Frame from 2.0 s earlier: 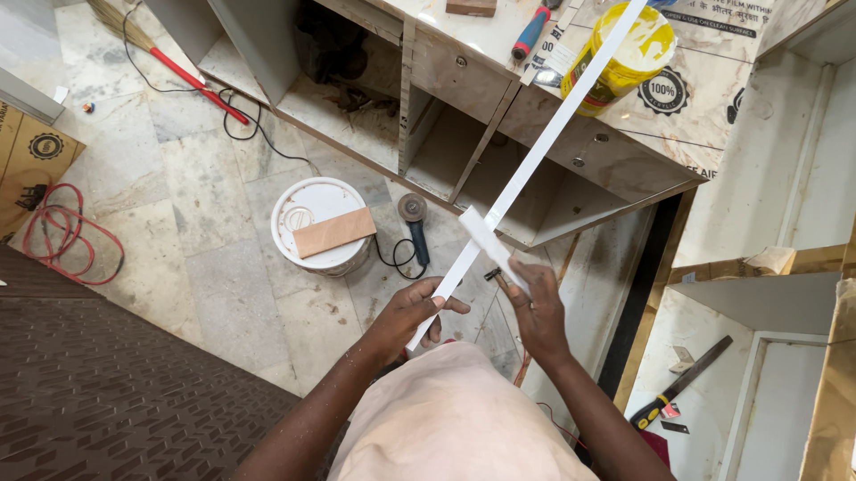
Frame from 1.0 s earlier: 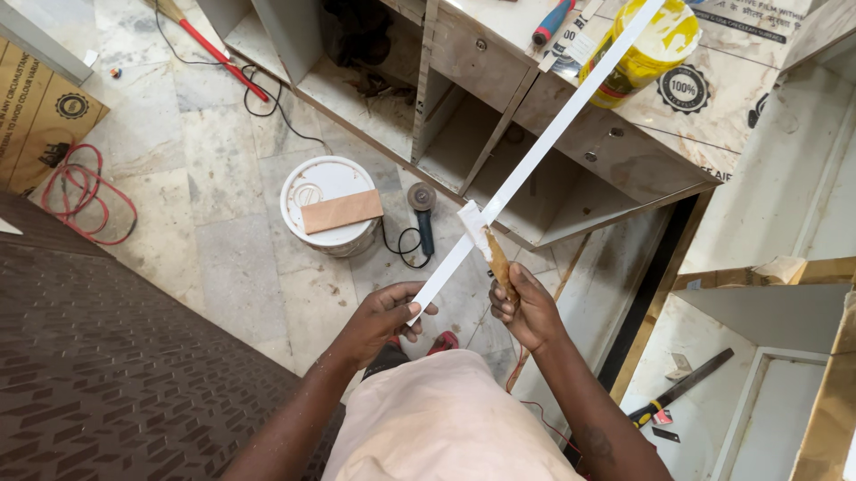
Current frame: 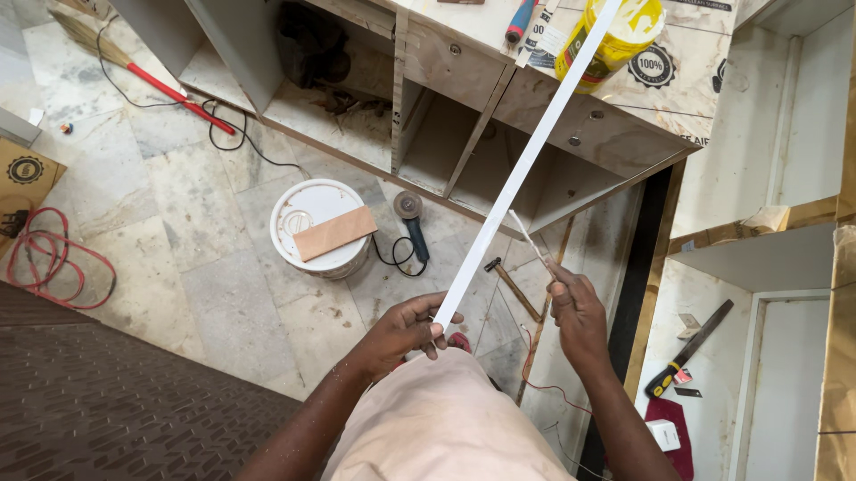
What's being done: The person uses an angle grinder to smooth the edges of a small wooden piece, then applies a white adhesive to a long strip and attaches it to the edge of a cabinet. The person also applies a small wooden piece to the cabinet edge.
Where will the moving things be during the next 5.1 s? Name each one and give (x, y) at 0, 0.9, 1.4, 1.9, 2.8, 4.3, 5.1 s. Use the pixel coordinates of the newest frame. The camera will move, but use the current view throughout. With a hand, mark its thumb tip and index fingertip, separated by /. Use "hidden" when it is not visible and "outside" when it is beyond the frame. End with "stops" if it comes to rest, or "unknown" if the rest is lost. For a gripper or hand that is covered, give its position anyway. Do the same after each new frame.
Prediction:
flat wooden glue spreader: (535, 247) (503, 258) (498, 255) (517, 258) (501, 267) (503, 269) (510, 310)
right hand: (554, 287)/(548, 266) (520, 289)/(517, 265) (506, 287)/(507, 260) (530, 289)/(521, 276) (509, 301)/(512, 276) (521, 306)/(518, 282) (532, 347)/(525, 320)

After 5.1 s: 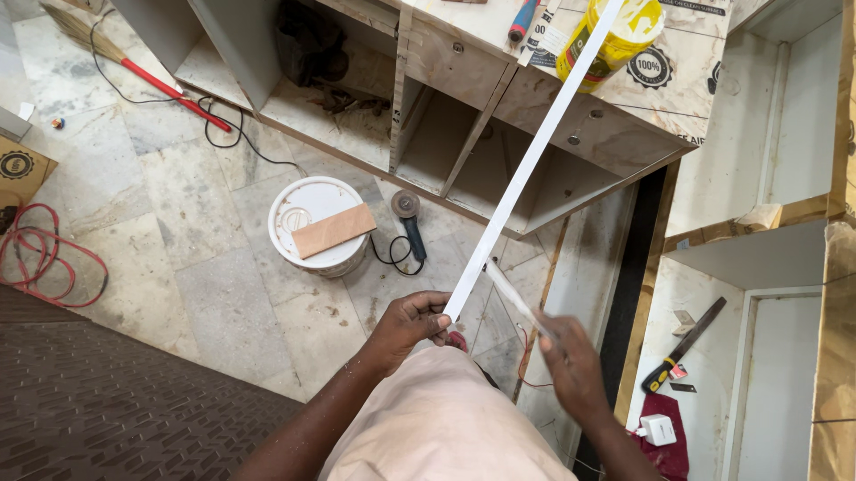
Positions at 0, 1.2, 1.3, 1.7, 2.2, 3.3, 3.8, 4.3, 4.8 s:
flat wooden glue spreader: (518, 302) (504, 286) (487, 294) (496, 314) (496, 302) (537, 277) (544, 272) (542, 276) (551, 295)
left hand: (447, 319)/(455, 302) (451, 317)/(457, 306) (451, 317)/(456, 306) (449, 315)/(456, 307) (452, 316)/(457, 310) (465, 314)/(467, 308) (462, 271)/(477, 281) (495, 218)/(517, 232) (496, 220)/(516, 234)
right hand: (541, 337)/(533, 311) (528, 324)/(521, 298) (516, 328)/(507, 301) (508, 350)/(507, 319) (524, 339)/(518, 312) (498, 315)/(506, 321) (489, 312)/(506, 314) (487, 312)/(507, 312) (534, 332)/(508, 336)

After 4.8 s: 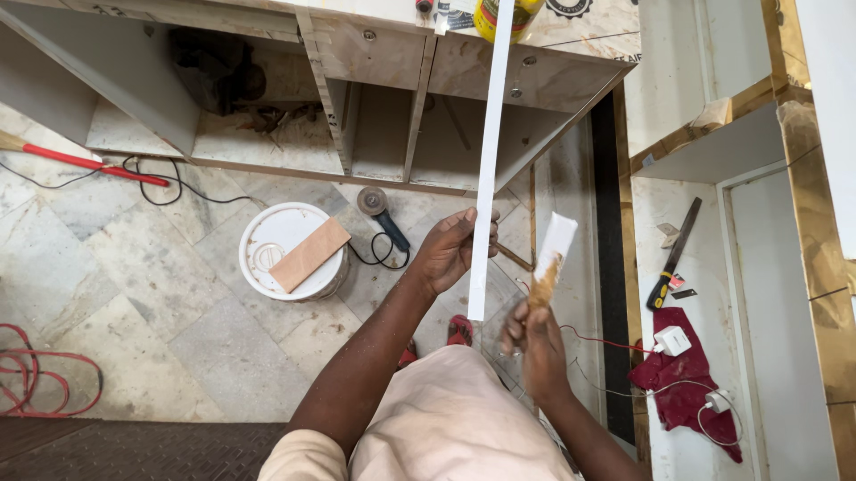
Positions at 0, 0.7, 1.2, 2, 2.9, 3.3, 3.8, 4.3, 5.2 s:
long white edge banding strip: (490, 142) (493, 144) (491, 146) (490, 143) (487, 144) (484, 144) (487, 144) (490, 142) (487, 97)
flat wooden glue spreader: (548, 269) (499, 311) (520, 320) (519, 313) (510, 332) (522, 352) (510, 319) (527, 291) (517, 117)
right hand: (542, 312)/(517, 321) (502, 328)/(503, 309) (529, 337)/(533, 316) (546, 343)/(537, 312) (543, 355)/(526, 326) (545, 374)/(538, 339) (542, 341)/(529, 310) (569, 324)/(538, 301) (534, 150)/(525, 129)

